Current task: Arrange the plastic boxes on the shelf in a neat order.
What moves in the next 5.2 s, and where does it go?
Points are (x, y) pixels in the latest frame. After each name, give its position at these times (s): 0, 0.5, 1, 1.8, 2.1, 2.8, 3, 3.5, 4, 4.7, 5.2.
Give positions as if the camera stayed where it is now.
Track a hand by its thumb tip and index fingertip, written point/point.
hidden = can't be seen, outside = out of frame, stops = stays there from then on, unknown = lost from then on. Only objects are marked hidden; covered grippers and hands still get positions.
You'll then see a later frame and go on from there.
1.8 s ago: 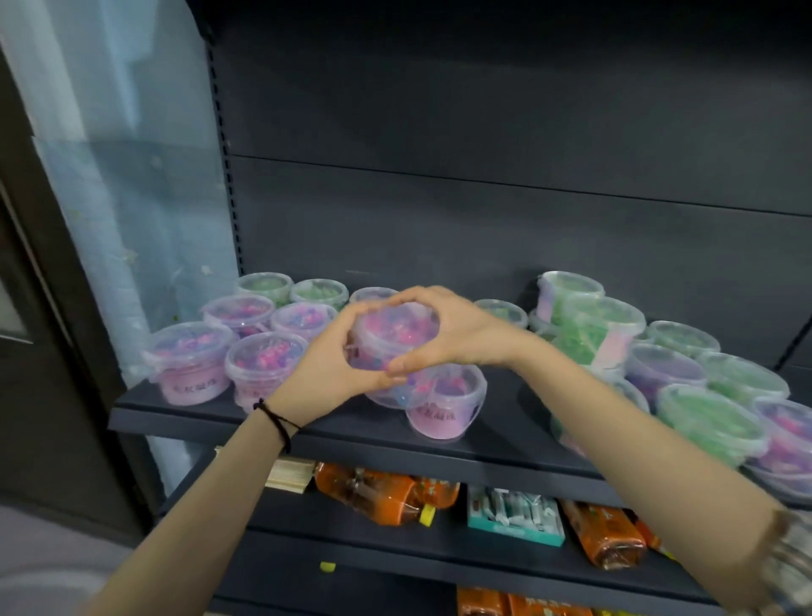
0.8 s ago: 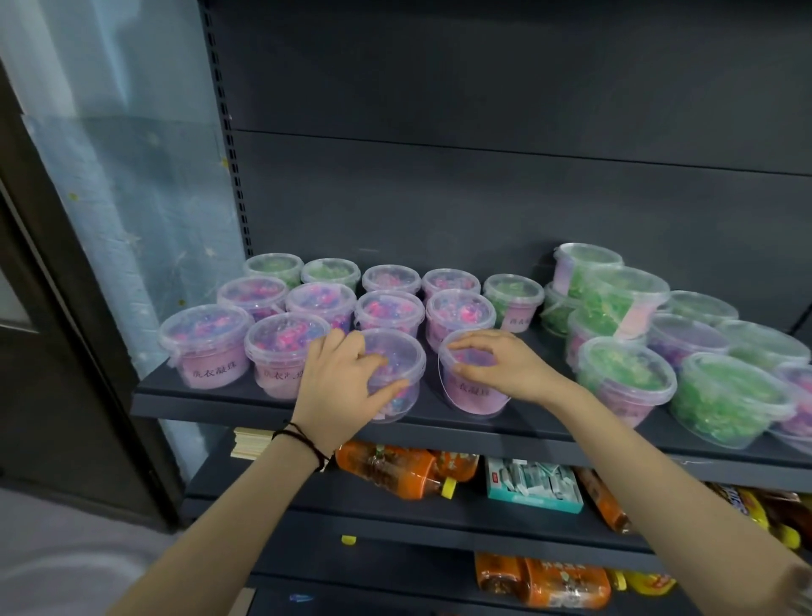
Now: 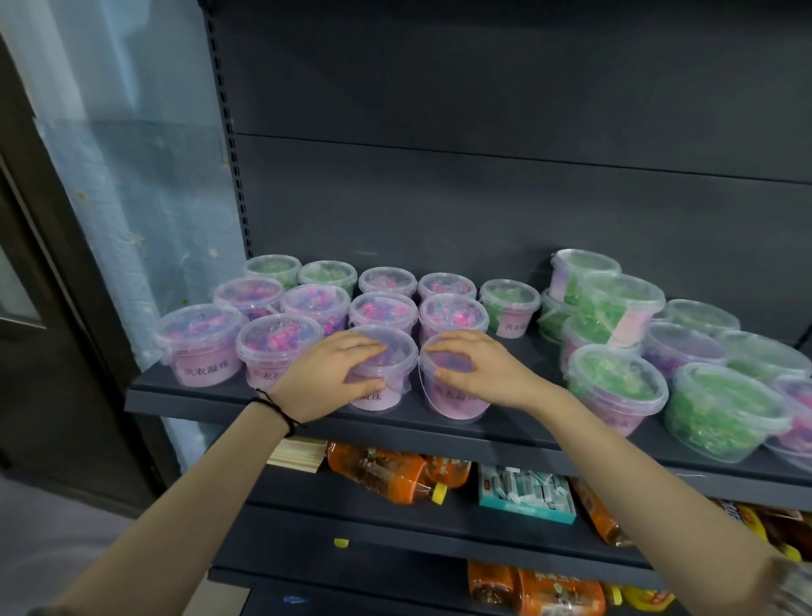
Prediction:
clear tub of pink and purple pods: (381, 367) (365, 367) (360, 365) (367, 360) stops
clear tub of pink and purple pods: (200, 344) (200, 344) (200, 344) (213, 355) (216, 356) (207, 348) stops
clear tub of green pods: (327, 276) (327, 276) (327, 276) (327, 276) (327, 276) (323, 274) (335, 252) (469, 258) (538, 312) (523, 342) (529, 342)
left hand: (387, 381)/(384, 342) (288, 367)/(297, 333) (278, 372)/(297, 337) (212, 336)/(238, 316) (224, 310)/(246, 305) (278, 316)/(285, 302) (283, 319)/(290, 288) (296, 317)/(315, 297) (321, 338)/(340, 315) (331, 336)/(341, 311) (424, 355)/(431, 341)
right hand: (432, 369)/(422, 345) (343, 370)/(336, 346) (339, 371)/(334, 346) (271, 305)/(283, 295) (289, 311)/(284, 301) (296, 273)/(325, 254) (309, 243)/(335, 224) (440, 251)/(469, 230) (495, 302)/(534, 282) (489, 334)/(513, 321) (460, 364)/(457, 346)

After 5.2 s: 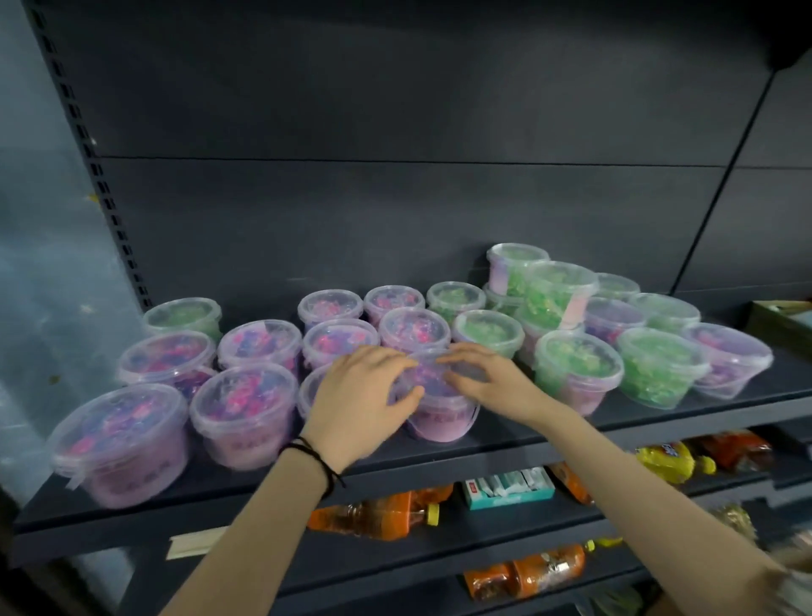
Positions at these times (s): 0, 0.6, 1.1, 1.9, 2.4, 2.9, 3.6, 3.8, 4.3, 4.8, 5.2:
clear tub of pink and purple pods: (317, 394) (317, 394) (317, 394) (317, 394) (317, 394) (317, 394) (317, 394) (317, 394) (351, 412) (350, 416) (354, 417)
clear tub of pink and purple pods: (613, 319) (613, 319) (601, 321) (642, 245) (430, 335) (247, 415) (248, 440) (238, 434) (248, 451) (250, 424) (252, 423)
left hand: (420, 386)/(414, 367) (490, 380)/(477, 377) (496, 374)/(477, 370) (507, 374)/(486, 367) (486, 391)/(419, 324) (247, 441)/(193, 372) (204, 470)/(208, 430) (244, 466)/(222, 420) (235, 484)/(233, 433) (235, 442)/(228, 400) (255, 419)/(237, 397)
right hand: (443, 382)/(434, 363) (644, 349)/(640, 335) (592, 330)/(588, 300) (633, 248)/(627, 206) (415, 331)/(405, 294) (292, 409)/(277, 361) (235, 470)/(253, 403) (235, 461)/(250, 403) (338, 379)/(340, 372) (348, 418)/(346, 399) (349, 362)/(345, 355)

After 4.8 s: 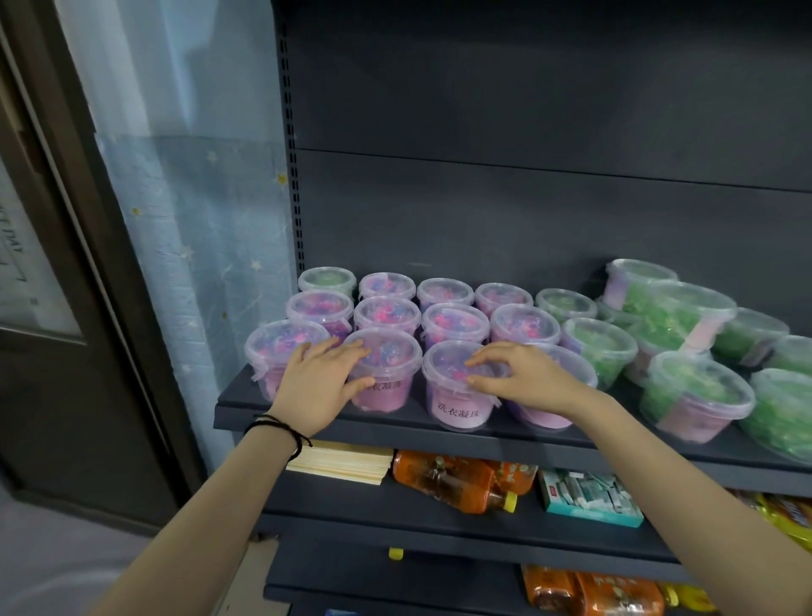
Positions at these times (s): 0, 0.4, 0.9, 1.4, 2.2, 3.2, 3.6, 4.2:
clear tub of pink and purple pods: (282, 354) (282, 354) (282, 354) (282, 354) (282, 354) (282, 354) (294, 369) (269, 374)
left hand: (374, 377)/(370, 346) (396, 361)/(376, 346) (453, 375)/(451, 344) (457, 376)/(454, 348) (457, 377)/(455, 344) (311, 322)/(310, 301) (312, 326)/(300, 289) (274, 324)/(286, 301)
right hand: (466, 380)/(463, 365) (470, 335)/(466, 330) (434, 314)/(442, 313) (439, 328)/(438, 307) (465, 277)/(464, 282) (399, 298)/(396, 296) (315, 320)/(301, 301) (297, 323)/(298, 314)

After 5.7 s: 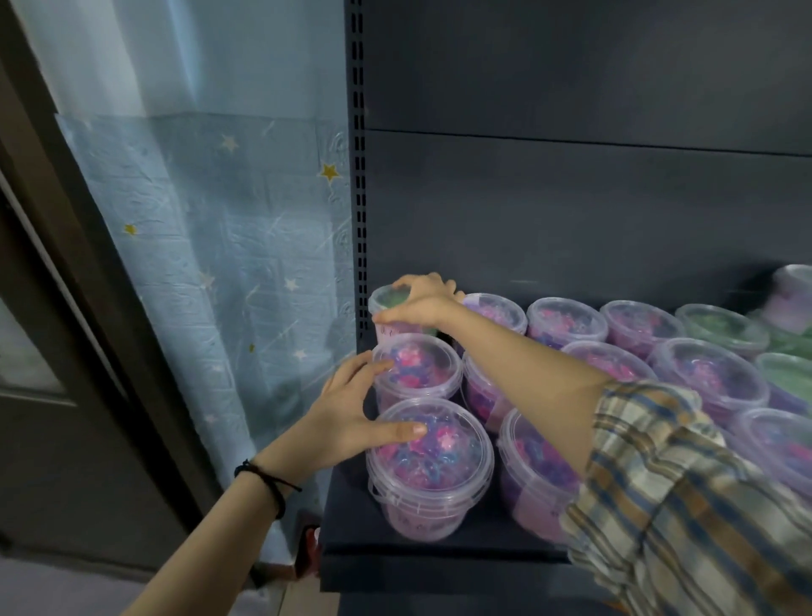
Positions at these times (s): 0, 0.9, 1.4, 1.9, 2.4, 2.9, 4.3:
clear tub of pink and purple pods: (429, 467) (419, 389) (415, 375) stops
clear tub of pink and purple pods: (416, 371) (417, 318) (408, 316) stops
clear tub of green pods: (401, 314) (631, 337) outside outside outside stops
left hand: (425, 436)/(402, 357) (457, 342)/(436, 316) outside outside/(806, 461) outside outside outside
right hand: (372, 319)/(392, 286) (614, 345)/(612, 296) outside outside outside outside outside

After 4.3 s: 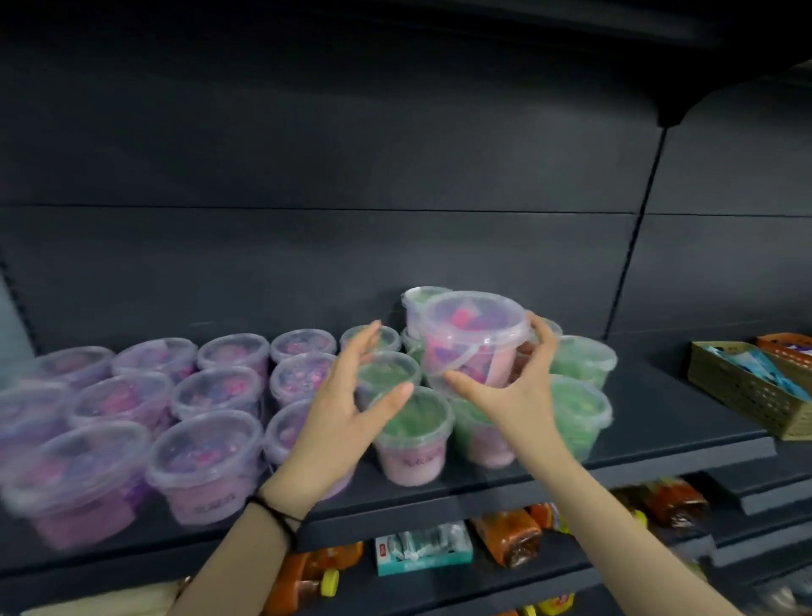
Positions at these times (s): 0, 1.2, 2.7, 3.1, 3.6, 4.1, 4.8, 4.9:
clear tub of pink and purple pods: (472, 343) outside outside stops
clear tub of pink and purple pods: (233, 353) (233, 353) (233, 353) (233, 353) (233, 353) (233, 353) (221, 354) (216, 354)
left hand: (415, 384)/(389, 324) outside outside outside/(0, 487) (31, 435)/(46, 410) (11, 434)/(52, 393) (31, 485)/(92, 420) (36, 495)/(105, 426)
right hand: (443, 376)/(520, 311) (5, 511)/(15, 477) (57, 426)/(100, 394) (102, 392)/(114, 400) (110, 363)/(152, 342) (148, 366)/(132, 359) (174, 346)/(174, 341) (198, 357)/(196, 353)

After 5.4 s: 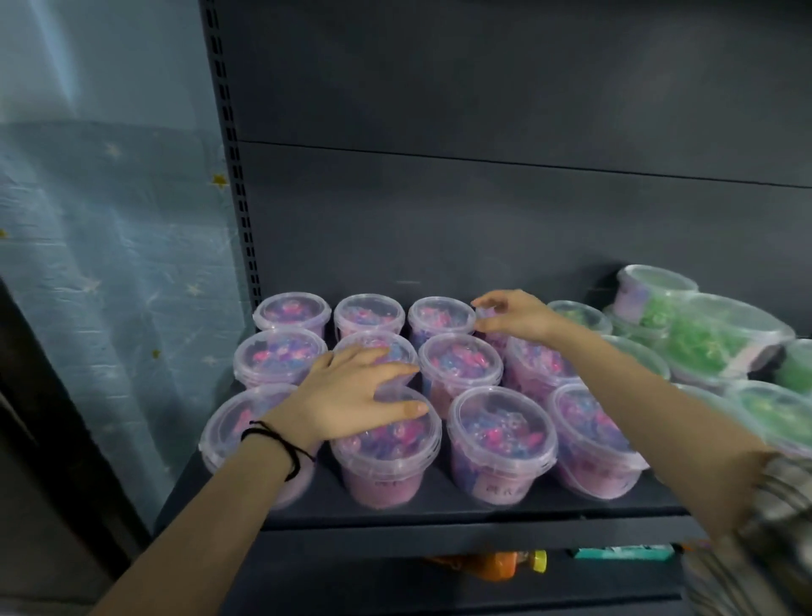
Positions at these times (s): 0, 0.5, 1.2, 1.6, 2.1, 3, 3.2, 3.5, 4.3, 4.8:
clear tub of pink and purple pods: (596, 442) (596, 442) (596, 442) (596, 442) (597, 444) (593, 446) (589, 444) (586, 443) (576, 446) (576, 446)
left hand: (425, 408)/(420, 365) (443, 412)/(426, 371) (492, 441)/(478, 391) (484, 428)/(472, 387) (480, 422)/(473, 381) (606, 441)/(582, 409) (605, 438)/(575, 405) (608, 441)/(573, 403) (608, 433)/(575, 404) (703, 451)/(672, 404)
right hand: (470, 327)/(470, 311) (422, 325)/(434, 307) (482, 374)/(457, 353) (488, 374)/(461, 351) (602, 458)/(549, 396) (563, 380)/(528, 361) (568, 376)/(534, 363) (523, 332)/(515, 320) (658, 386)/(630, 367) (673, 389)/(635, 369)

